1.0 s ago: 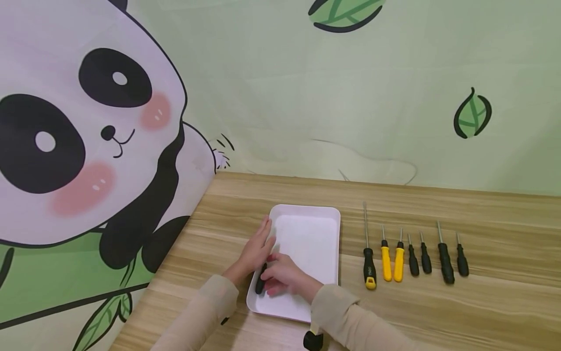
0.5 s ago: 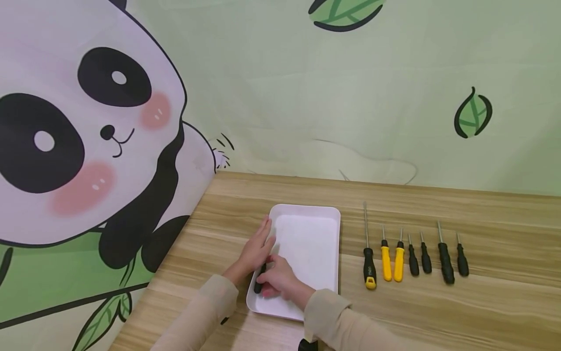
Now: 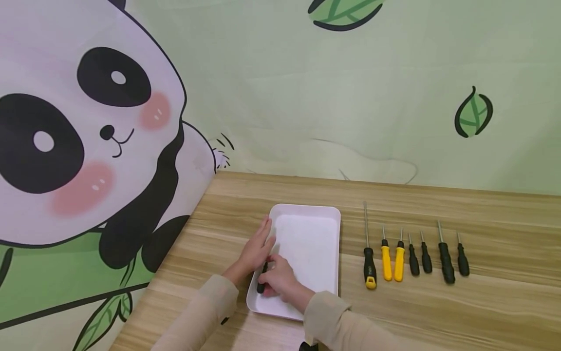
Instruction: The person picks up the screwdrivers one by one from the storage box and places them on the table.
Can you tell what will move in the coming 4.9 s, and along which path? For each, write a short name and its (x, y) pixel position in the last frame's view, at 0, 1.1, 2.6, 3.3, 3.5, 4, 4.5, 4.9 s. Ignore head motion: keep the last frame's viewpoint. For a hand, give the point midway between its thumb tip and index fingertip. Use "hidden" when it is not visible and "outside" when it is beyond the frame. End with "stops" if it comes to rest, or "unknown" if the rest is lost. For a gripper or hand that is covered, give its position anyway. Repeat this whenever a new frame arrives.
small black screwdriver: (264, 276) (282, 259) (305, 239) (321, 231) (329, 230) (343, 230) (354, 231) (363, 232)
right hand: (260, 264) (276, 249) (298, 232) (314, 223) (320, 222) (334, 223) (343, 223) (351, 224)

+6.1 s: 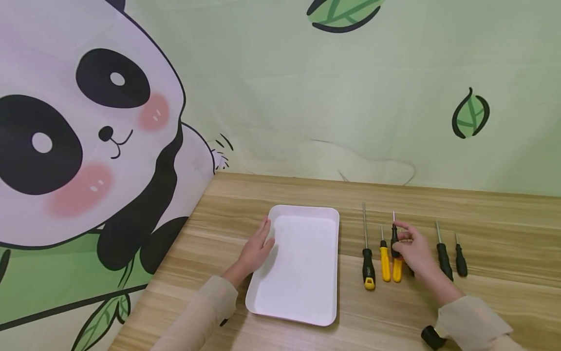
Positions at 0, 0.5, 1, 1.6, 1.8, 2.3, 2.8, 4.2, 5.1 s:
small black screwdriver: (394, 236) (414, 235) (428, 235) (446, 235) (452, 235) hidden hidden (476, 250) (478, 250)
right hand: (382, 228) (399, 227) (412, 228) (428, 227) (432, 226) unknown

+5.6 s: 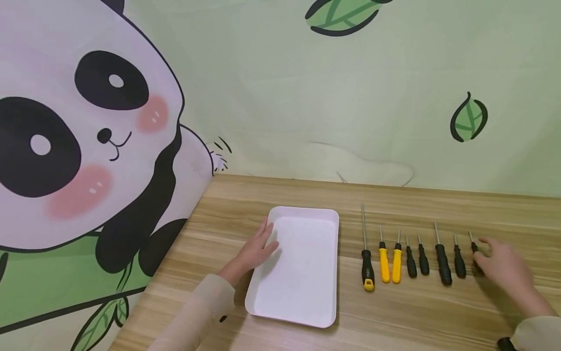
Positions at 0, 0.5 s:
left hand: (272, 226) (277, 200)
right hand: (459, 241) (468, 221)

